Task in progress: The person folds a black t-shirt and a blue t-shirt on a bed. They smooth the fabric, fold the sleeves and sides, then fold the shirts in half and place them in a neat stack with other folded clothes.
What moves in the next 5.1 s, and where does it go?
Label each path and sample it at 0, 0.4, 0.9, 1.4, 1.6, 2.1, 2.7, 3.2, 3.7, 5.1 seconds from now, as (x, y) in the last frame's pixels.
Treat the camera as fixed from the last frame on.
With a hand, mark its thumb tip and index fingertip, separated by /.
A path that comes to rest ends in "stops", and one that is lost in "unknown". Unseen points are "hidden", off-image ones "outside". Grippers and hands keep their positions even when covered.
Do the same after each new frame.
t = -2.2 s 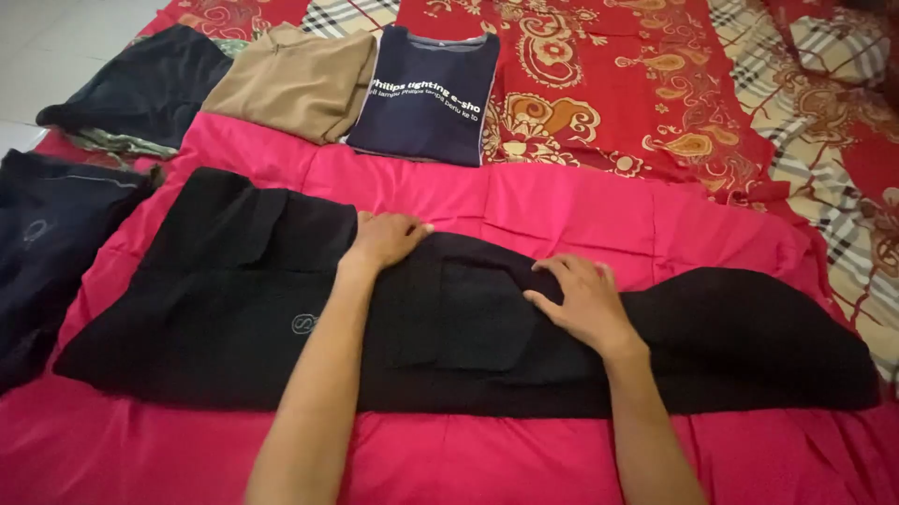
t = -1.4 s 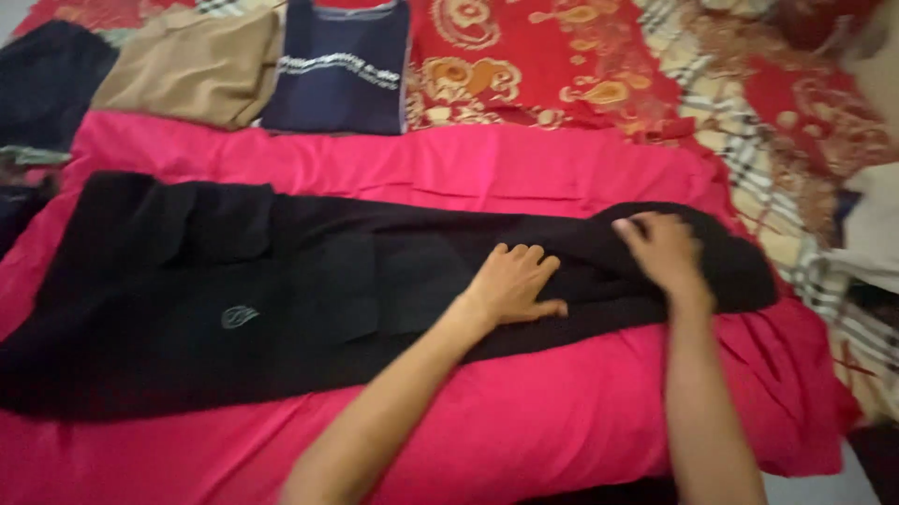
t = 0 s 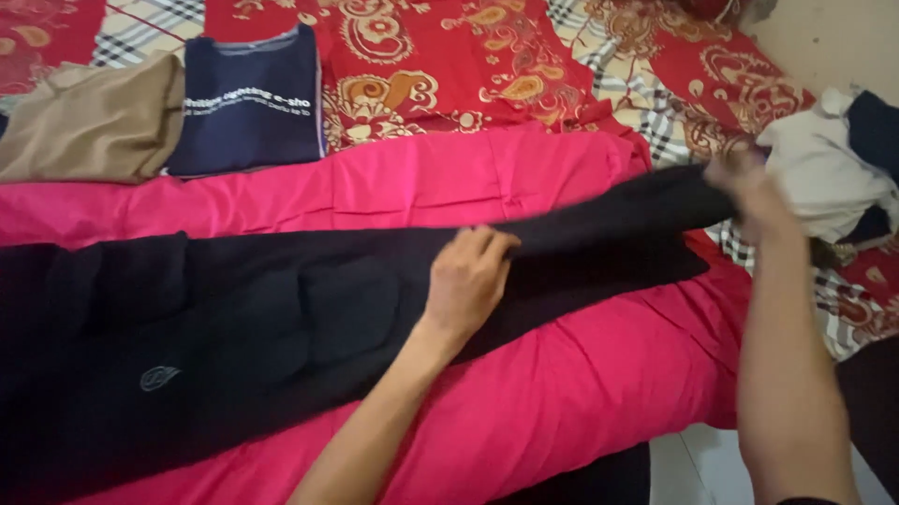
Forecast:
black cargo pants: (323, 320) (324, 318) (327, 320) (328, 321) (325, 315) (306, 325) (320, 313) (270, 355) (249, 336) (327, 313)
left hand: (505, 257)/(514, 246) (500, 302)/(520, 285) (519, 293)/(542, 263) (516, 316)/(542, 281) (514, 286)/(531, 268) (478, 226)/(496, 200) (529, 332)/(524, 279) (244, 276)/(233, 249) outside (458, 222)/(449, 226)
right hand: (721, 151)/(716, 156) (672, 219)/(672, 220) (696, 199)/(700, 195) (663, 223)/(673, 231) (662, 210)/(675, 212) (708, 106)/(724, 77) (670, 199)/(677, 197) outside (226, 334)/(215, 277) (679, 194)/(689, 201)

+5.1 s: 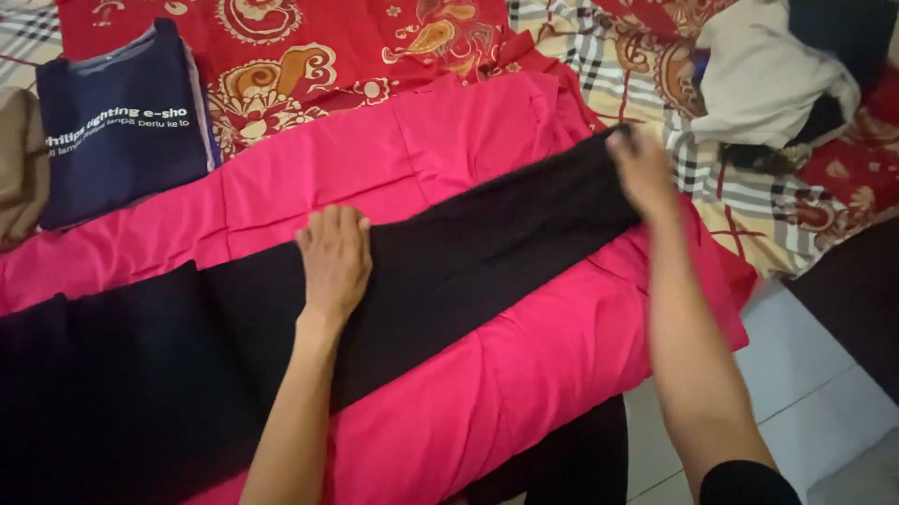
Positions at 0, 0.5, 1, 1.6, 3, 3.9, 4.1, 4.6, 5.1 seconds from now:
black cargo pants: (246, 351) (256, 348) (262, 342) (260, 343) (246, 344) (176, 371) (173, 374) (204, 366) (242, 357)
left hand: (364, 222)/(357, 227) (431, 220)/(416, 217) (483, 188)/(461, 186) (513, 194)/(488, 176) (345, 270)/(308, 247) outside outside outside (349, 326)/(318, 278)
right hand: (612, 132)/(627, 135) (603, 169)/(598, 174) (642, 149)/(633, 161) (654, 178)/(656, 201) (367, 268)/(358, 236) (41, 492)/(25, 424) outside/(15, 455) (358, 250)/(351, 218) (491, 178)/(492, 151)

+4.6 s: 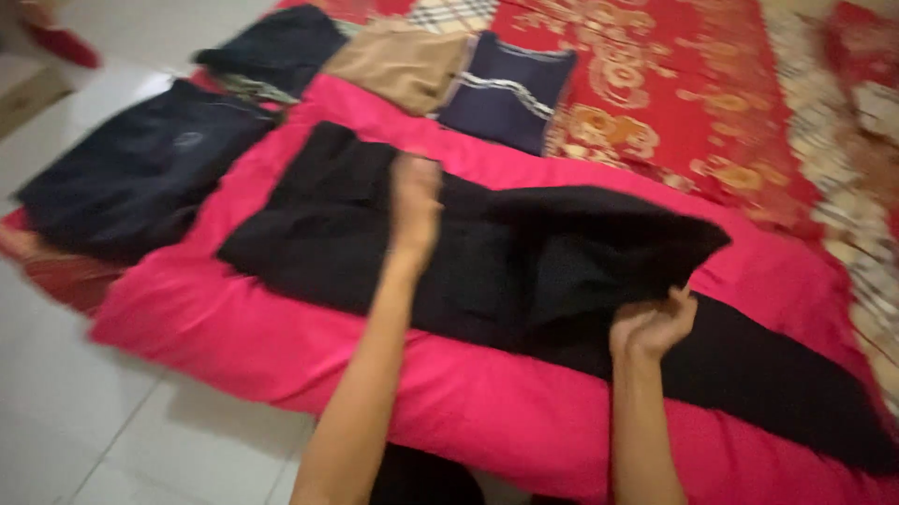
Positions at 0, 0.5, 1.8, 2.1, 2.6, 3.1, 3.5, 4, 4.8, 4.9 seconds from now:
black cargo pants: (485, 267) (501, 280) (509, 286) (508, 283) (496, 281) (526, 284) (519, 285) (522, 287) (513, 290) (498, 289)
left hand: (422, 176)/(407, 156) (610, 320)/(604, 274) (781, 358)/(768, 343) (789, 331)/(767, 341) (756, 371)/(757, 360) (790, 380)/(769, 352) (800, 393)/(775, 351) (819, 420)/(819, 411) (728, 421)/(757, 405) (726, 409)/(749, 403)
right hand: (676, 279)/(678, 255) (786, 308)/(789, 289) (829, 338)/(838, 347) (824, 356)/(822, 363) (809, 342)/(815, 341) outside (878, 419)/(852, 419) outside outside/(883, 447) outside/(880, 432)

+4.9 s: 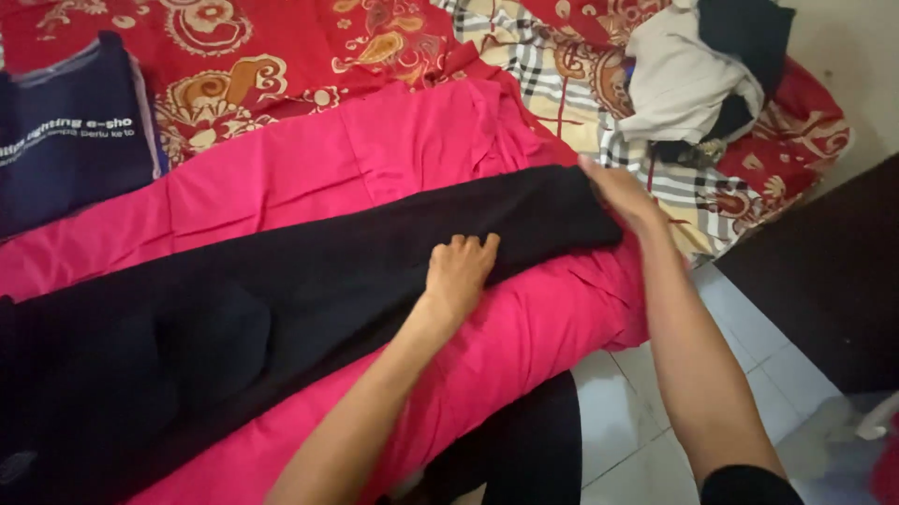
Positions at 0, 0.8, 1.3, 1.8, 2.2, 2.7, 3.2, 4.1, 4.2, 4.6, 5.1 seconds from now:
black cargo pants: (211, 348) (216, 337) (229, 335) (224, 343) (219, 338) (217, 334) (227, 341) (229, 335) (224, 341) (230, 335) (233, 333)
left hand: (480, 265)/(490, 247) (467, 253)/(470, 258) (472, 288)/(483, 282) (359, 219)/(351, 207) (349, 214)/(343, 214) (347, 211)/(335, 208) (444, 287)/(435, 282) (423, 291)/(431, 295) (417, 287)/(426, 292) (417, 315)/(436, 307) (480, 271)/(469, 231)
right hand: (570, 161)/(584, 187) (570, 192)/(579, 192) (590, 177)/(592, 186) (592, 111)/(593, 113) (574, 179)/(589, 195) (581, 178)/(591, 197) (580, 203)/(602, 210) (591, 189)/(598, 196) (583, 194)/(593, 194) (597, 213)/(601, 195) (566, 156)/(582, 169)

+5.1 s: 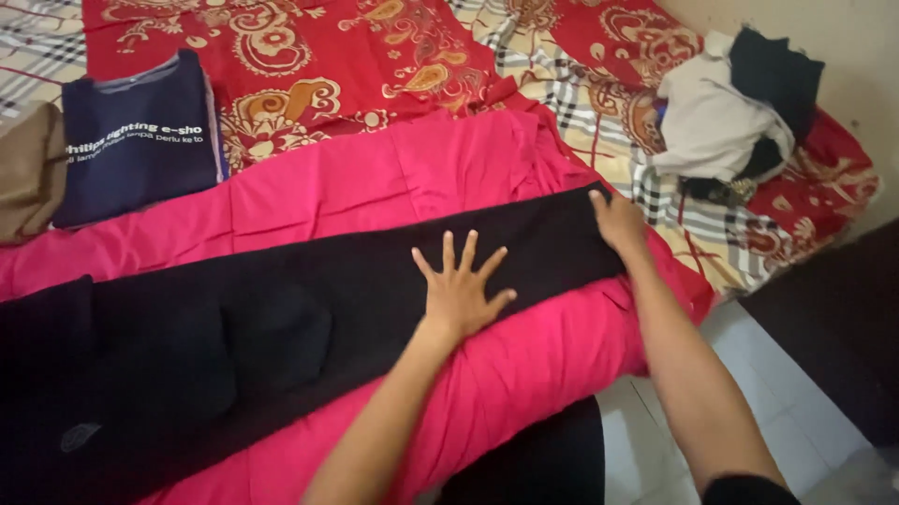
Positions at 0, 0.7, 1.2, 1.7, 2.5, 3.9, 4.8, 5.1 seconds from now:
black cargo pants: (267, 337) (269, 348) (273, 340) (271, 340) (275, 340) (190, 375) (147, 385) (144, 387)
left hand: (512, 291)/(502, 253) (507, 280)/(477, 239) (415, 265)/(386, 235) (459, 265)/(434, 237) (555, 294)/(527, 248) (251, 194)/(324, 177) (77, 390)/(41, 372) (62, 383)/(47, 362)
right hand: (593, 188)/(607, 202) (595, 213)/(615, 232) (481, 240)/(490, 215) (511, 233)/(519, 210) (594, 230)/(646, 234) (413, 186)/(431, 167) (245, 344)/(256, 290) (151, 391)/(139, 325)

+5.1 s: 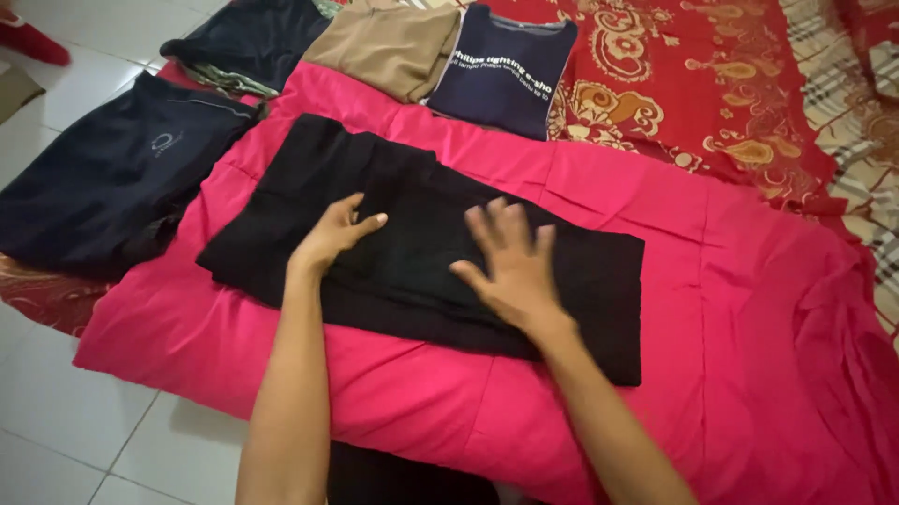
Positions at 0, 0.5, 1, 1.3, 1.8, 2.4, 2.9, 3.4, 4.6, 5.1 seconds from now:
black cargo pants: (428, 255) (426, 251) (417, 241) (420, 243) (415, 241) (412, 250) (410, 251) (407, 252) (421, 248) (341, 224)
left hand: (377, 213)/(370, 192) (363, 209)/(358, 185) (347, 212)/(339, 184) (343, 209)/(334, 181) (331, 203)/(323, 177) (469, 215)/(468, 182) (355, 174)/(306, 146) (330, 165)/(303, 158) (419, 201)/(443, 173) (285, 186)/(293, 159)
right hand: (459, 266)/(477, 215) (423, 257)/(437, 214) (411, 254)/(426, 212) (552, 252)/(584, 228) (483, 263)/(502, 225) (471, 231)/(492, 192) (597, 266)/(634, 248) (587, 269)/(614, 240) (549, 190)/(564, 161) (280, 230)/(298, 191)

